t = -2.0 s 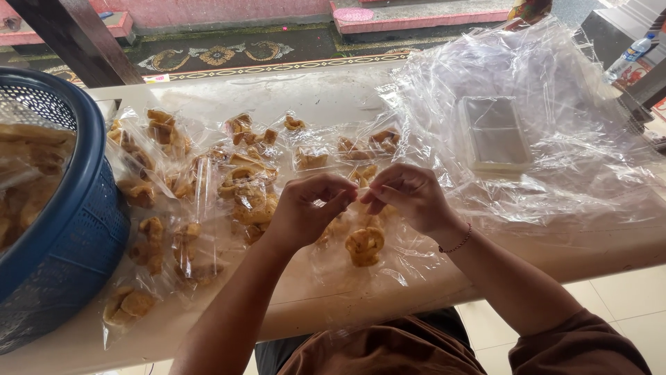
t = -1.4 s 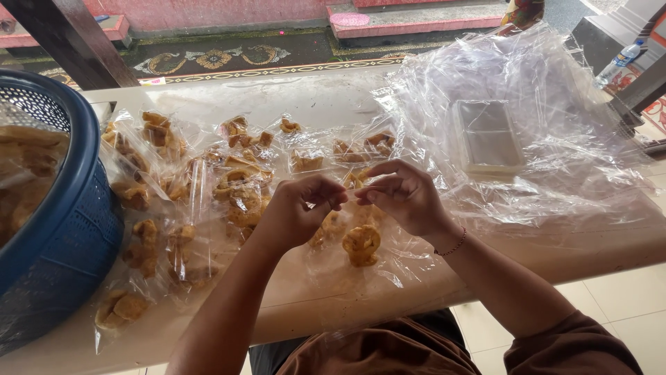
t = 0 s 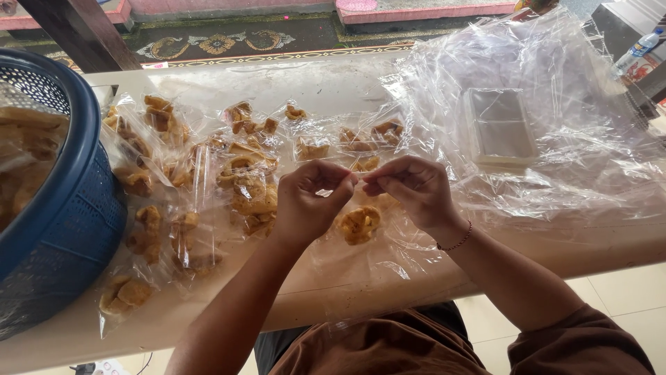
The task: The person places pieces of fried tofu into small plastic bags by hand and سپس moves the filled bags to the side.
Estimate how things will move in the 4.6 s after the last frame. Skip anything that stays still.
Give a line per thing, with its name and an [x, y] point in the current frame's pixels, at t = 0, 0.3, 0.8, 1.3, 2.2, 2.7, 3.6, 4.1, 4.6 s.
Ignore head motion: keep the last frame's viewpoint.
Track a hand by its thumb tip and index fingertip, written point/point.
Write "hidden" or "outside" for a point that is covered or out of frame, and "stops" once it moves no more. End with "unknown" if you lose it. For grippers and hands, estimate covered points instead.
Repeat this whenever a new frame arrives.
small clear plastic bag of fried tofu: [358, 219] [357, 218] [363, 217] [359, 220] [361, 223] [358, 223] [372, 221] stops
left hand: [347, 179]/[348, 173] [341, 173]/[349, 172] [351, 179]/[355, 180] [352, 194]/[352, 189] [350, 189]/[350, 188] [348, 192]/[345, 190] [361, 191]/[361, 187] [358, 194]/[361, 189] [354, 193]/[354, 191]
right hand: [379, 180]/[374, 173] [376, 176]/[374, 168] [382, 177]/[384, 174] [377, 191]/[379, 185] [371, 184]/[369, 178] [369, 188]/[366, 179] [377, 185]/[374, 179] [377, 184]/[375, 180] [366, 191]/[364, 178]

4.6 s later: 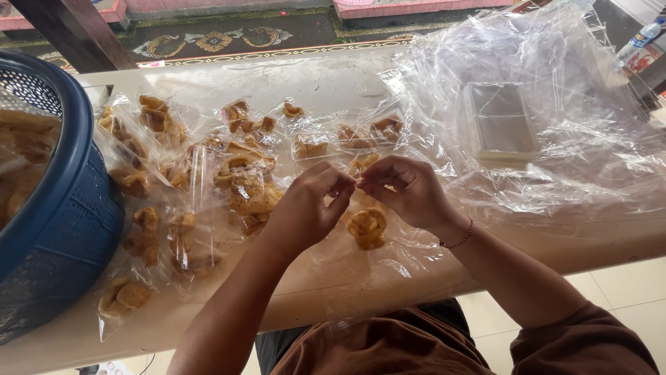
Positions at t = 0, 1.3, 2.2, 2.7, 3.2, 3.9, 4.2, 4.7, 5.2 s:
small clear plastic bag of fried tofu: [366, 222] [365, 230] [372, 231] [371, 236] [373, 233] [363, 235] [372, 236] [367, 236] [371, 240]
left hand: [352, 192]/[353, 189] [354, 199]/[349, 201] [354, 206]/[348, 209] [360, 209]/[352, 210] [359, 215]/[352, 212] [352, 204]/[344, 208] [359, 219]/[355, 215] [351, 220]/[348, 218] [353, 220]/[349, 222]
right hand: [365, 189]/[363, 176] [370, 192]/[363, 186] [367, 193]/[366, 197] [368, 201]/[364, 194] [366, 205]/[362, 205] [362, 200]/[359, 194] [363, 207]/[361, 209] [364, 208]/[365, 208] [361, 209]/[358, 207]

